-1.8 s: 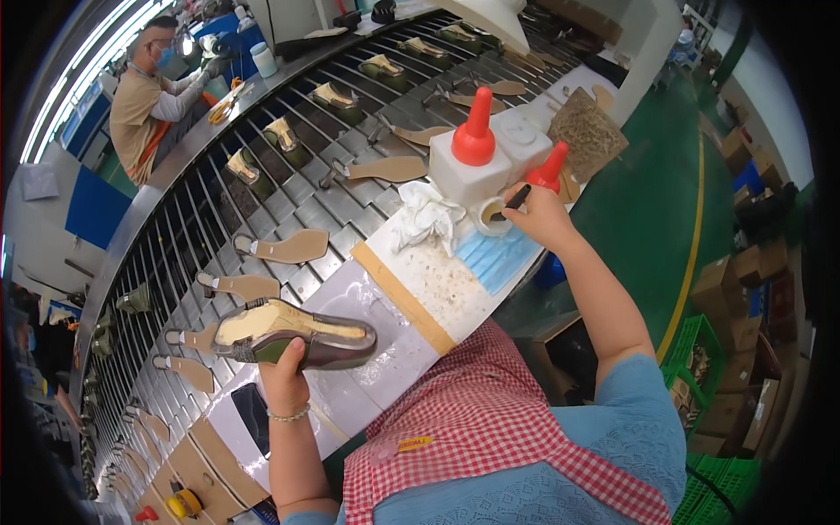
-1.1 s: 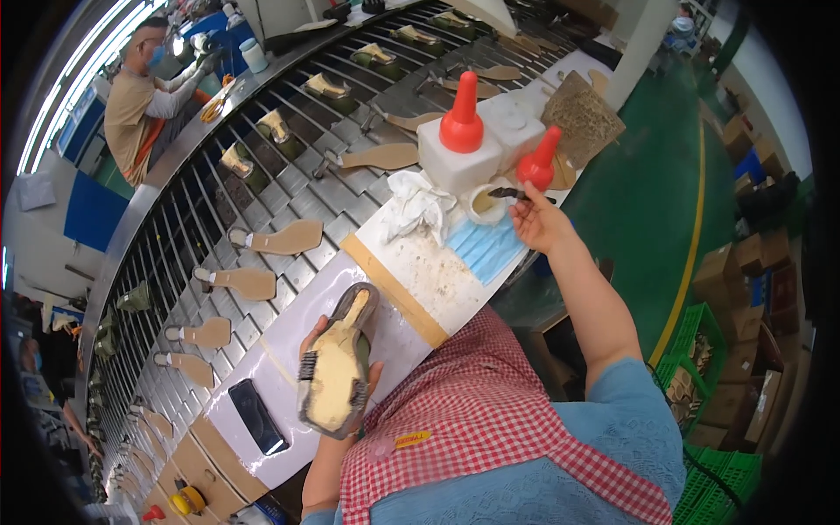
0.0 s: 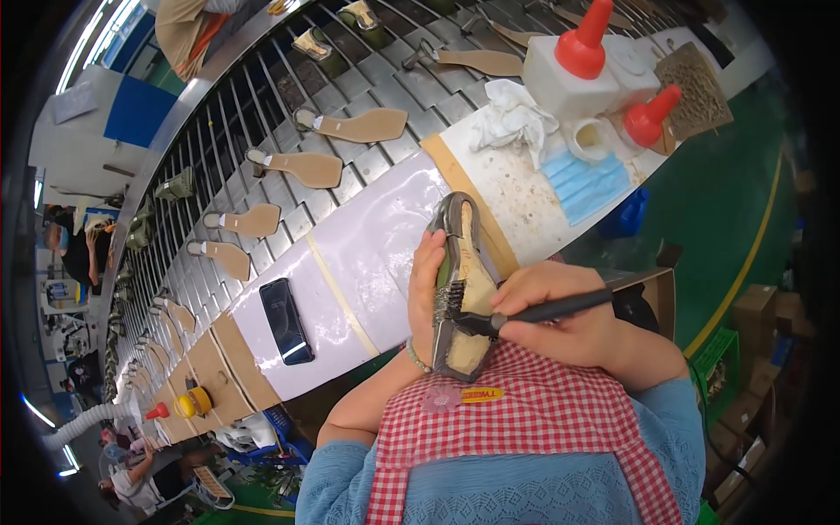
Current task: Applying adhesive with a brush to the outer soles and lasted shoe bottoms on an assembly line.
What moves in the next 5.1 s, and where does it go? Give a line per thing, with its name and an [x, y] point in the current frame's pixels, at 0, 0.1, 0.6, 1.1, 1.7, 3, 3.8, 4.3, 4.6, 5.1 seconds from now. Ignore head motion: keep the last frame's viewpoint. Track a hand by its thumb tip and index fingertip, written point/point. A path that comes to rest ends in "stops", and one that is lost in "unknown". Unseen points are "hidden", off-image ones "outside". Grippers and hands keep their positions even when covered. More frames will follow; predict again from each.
black glue brush: [535, 312] [541, 295] [563, 247] [526, 287] [535, 279] [628, 155] [528, 326] [507, 347] [505, 377] [527, 302]
green lasted shoe: [463, 286] [463, 286] [389, 239] [448, 294] [456, 303] [408, 295] [425, 299] [426, 312] [425, 314] [344, 293]
left hand: [472, 285]/[440, 248] [465, 284]/[441, 248] [410, 275]/[400, 231] [459, 338]/[468, 286] [460, 346]/[471, 297] [397, 318]/[407, 275] [407, 278]/[429, 257] [413, 298]/[429, 269] [414, 299]/[429, 271] [368, 312]/[348, 275]
right hand: [510, 333]/[514, 313] [513, 319]/[519, 297] [565, 252]/[556, 231] [494, 296]/[504, 272] [505, 302]/[507, 277] [626, 150]/[626, 147] [520, 339]/[520, 314] [483, 357]/[488, 339] [480, 391]/[486, 376] [522, 311]/[523, 284]

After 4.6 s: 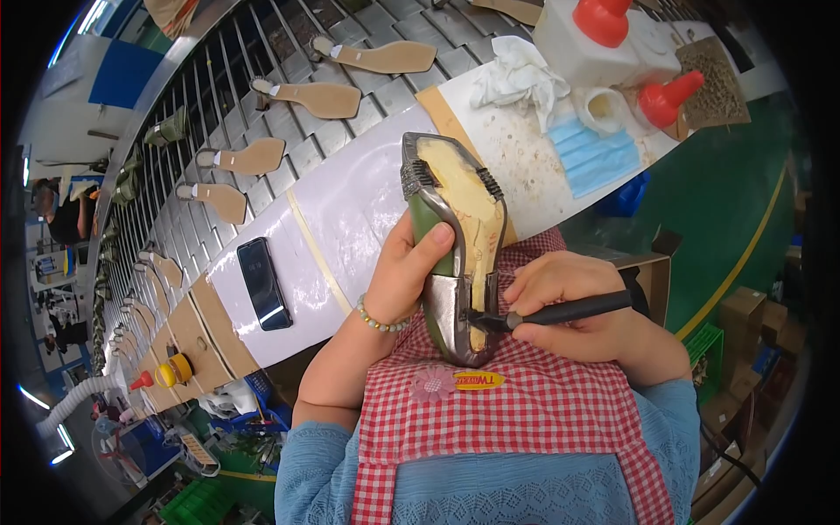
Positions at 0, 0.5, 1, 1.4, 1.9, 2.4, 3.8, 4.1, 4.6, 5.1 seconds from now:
black glue brush: [551, 312] [578, 228] [494, 221] [498, 224] [473, 234] [521, 198] [503, 275] [519, 239] [494, 151] [458, 110]
green lasted shoe: [454, 247] [361, 224] [393, 276] [394, 279] [391, 281] [342, 231] [388, 266] [339, 232] [188, 62] [256, 38]
left hand: [447, 226]/[457, 203] [389, 244]/[363, 205] [440, 298]/[380, 238] [432, 299]/[376, 243] [429, 305]/[376, 249] [322, 249]/[333, 213] [361, 257]/[384, 231] [282, 202]/[324, 183] [192, 64]/[187, 52] [232, 56]/[229, 56]
right hand: [522, 330]/[531, 312] [573, 238]/[573, 209] [471, 231]/[474, 215] [472, 224]/[481, 211] [448, 252]/[451, 240] [514, 202]/[511, 187] [487, 286]/[492, 262] [505, 246]/[512, 224] [481, 161]/[490, 143] [445, 120]/[454, 106]

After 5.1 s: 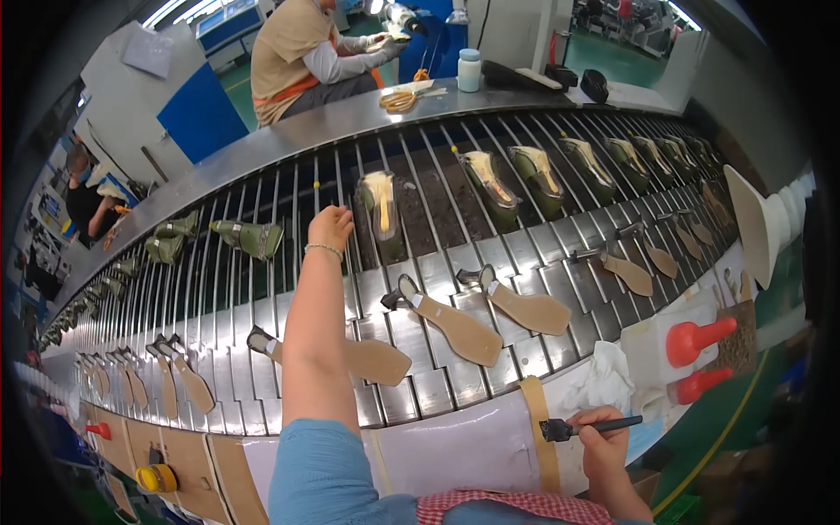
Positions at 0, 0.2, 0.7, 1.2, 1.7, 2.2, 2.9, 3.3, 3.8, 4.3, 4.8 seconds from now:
black glue brush: [591, 425] [586, 420] [590, 427] [654, 444] [656, 412] [664, 415] [669, 444] outside outside outside outside
green lasted shoe: [249, 238] [249, 238] [249, 237] [396, 449] [452, 523] [424, 518] outside outside outside outside outside
left hand: [344, 208]/[335, 199] [271, 214]/[288, 222] [261, 248]/[260, 246] [330, 345]/[333, 342] [437, 504]/[443, 459] [401, 493]/[398, 449] [494, 518]/[479, 504] [494, 519]/[481, 512] [492, 523]/[481, 516] [470, 523]/[471, 489] outside/[489, 519]
right hand: [581, 432]/[587, 419] [576, 426]/[583, 413] [582, 431]/[586, 419] [644, 448]/[653, 438] [649, 420]/[658, 411] [656, 421]/[661, 414] [683, 442]/[676, 440] outside outside outside outside

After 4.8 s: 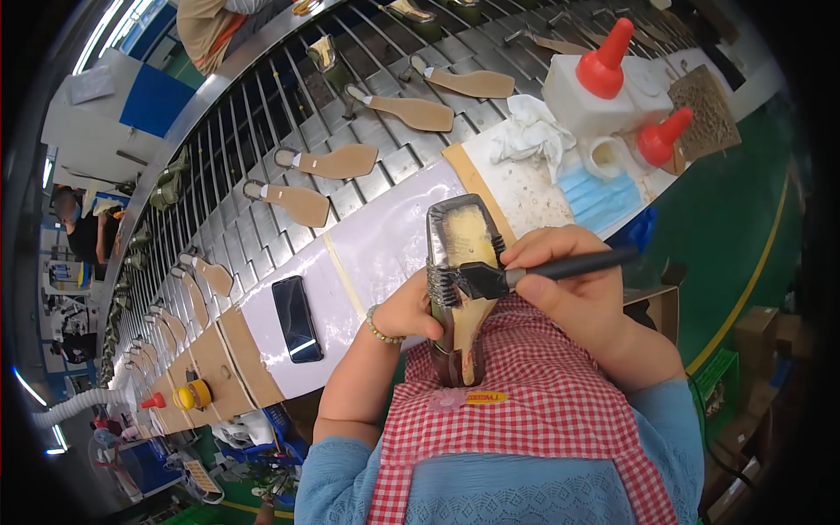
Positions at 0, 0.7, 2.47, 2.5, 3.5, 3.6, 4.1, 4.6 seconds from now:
black glue brush: [546, 270] [546, 315] [619, 163] [623, 162] [585, 281] [539, 325] [511, 342] [509, 377]
green lasted shoe: [463, 286] [470, 295] [425, 302] [426, 301] [445, 297] [447, 300] [447, 315] [447, 317]
left hand: [431, 333]/[476, 265] [438, 348]/[484, 283] [389, 320]/[434, 281] [389, 320]/[434, 281] [400, 267]/[458, 263] [406, 270]/[462, 268] [410, 288]/[472, 281] [405, 288]/[465, 282]
right hand: [524, 280]/[527, 255] [518, 331]/[523, 312] [612, 169]/[619, 159] [613, 171]/[619, 161] [588, 294]/[580, 271] [526, 349]/[527, 323] [488, 358]/[491, 341] [488, 399]/[491, 381]

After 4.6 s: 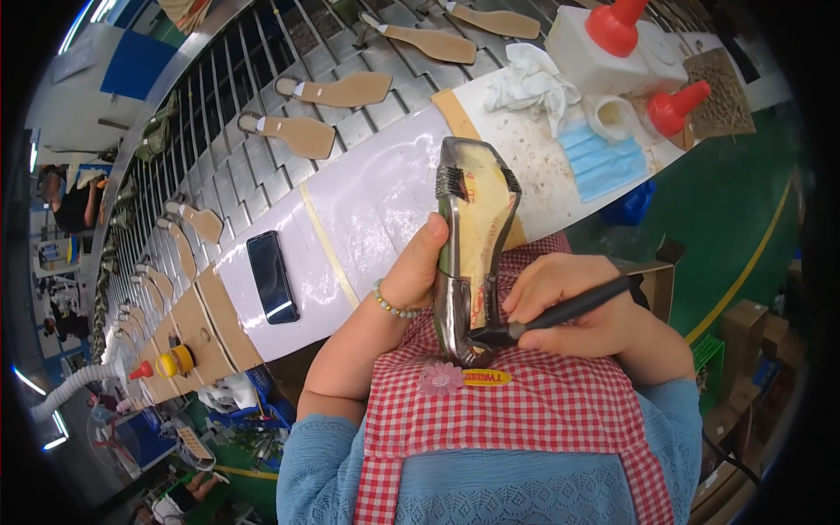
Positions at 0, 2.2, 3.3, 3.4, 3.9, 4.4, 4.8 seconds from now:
black glue brush: [551, 315] [489, 253] [544, 206] [543, 202] [522, 185] [484, 153] [472, 135]
green lasted shoe: [471, 249] hidden [311, 233] [299, 234] [290, 225] [254, 191] [194, 104]
right hand: [526, 341]/[531, 319] [466, 266]/[471, 248] [540, 211]/[544, 190] [535, 207]/[539, 187] [513, 190]/[516, 170] [472, 156]/[478, 142] [461, 140]/[469, 126]

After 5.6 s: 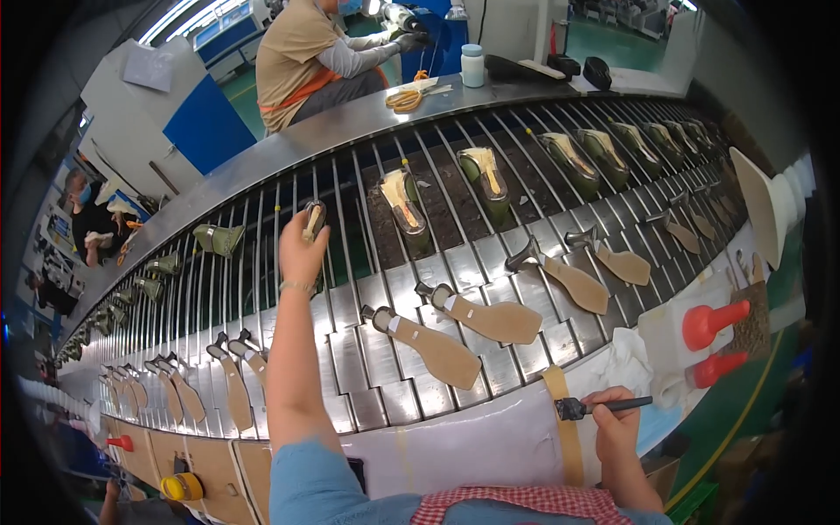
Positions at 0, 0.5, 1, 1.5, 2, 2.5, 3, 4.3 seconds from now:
black glue brush: [602, 406] [609, 423] [653, 438] [685, 391] [675, 398] [677, 394] [681, 487] outside
green lasted shoe: [312, 220] [293, 244] [365, 438] [425, 463] [443, 458] [468, 508] [521, 521] [477, 504]
left hand: [326, 230]/[308, 212] [279, 246]/[267, 230] [295, 408]/[321, 391] [440, 468]/[423, 440] [464, 482]/[459, 454] outside/[479, 486] [544, 521]/[520, 504] outside/[491, 500]
right hand: [594, 410]/[601, 397] [602, 426]/[606, 415] [648, 438]/[653, 430] [679, 397]/[688, 387] [667, 406]/[674, 396] [688, 389]/[676, 394] [692, 486]/[687, 476] outside

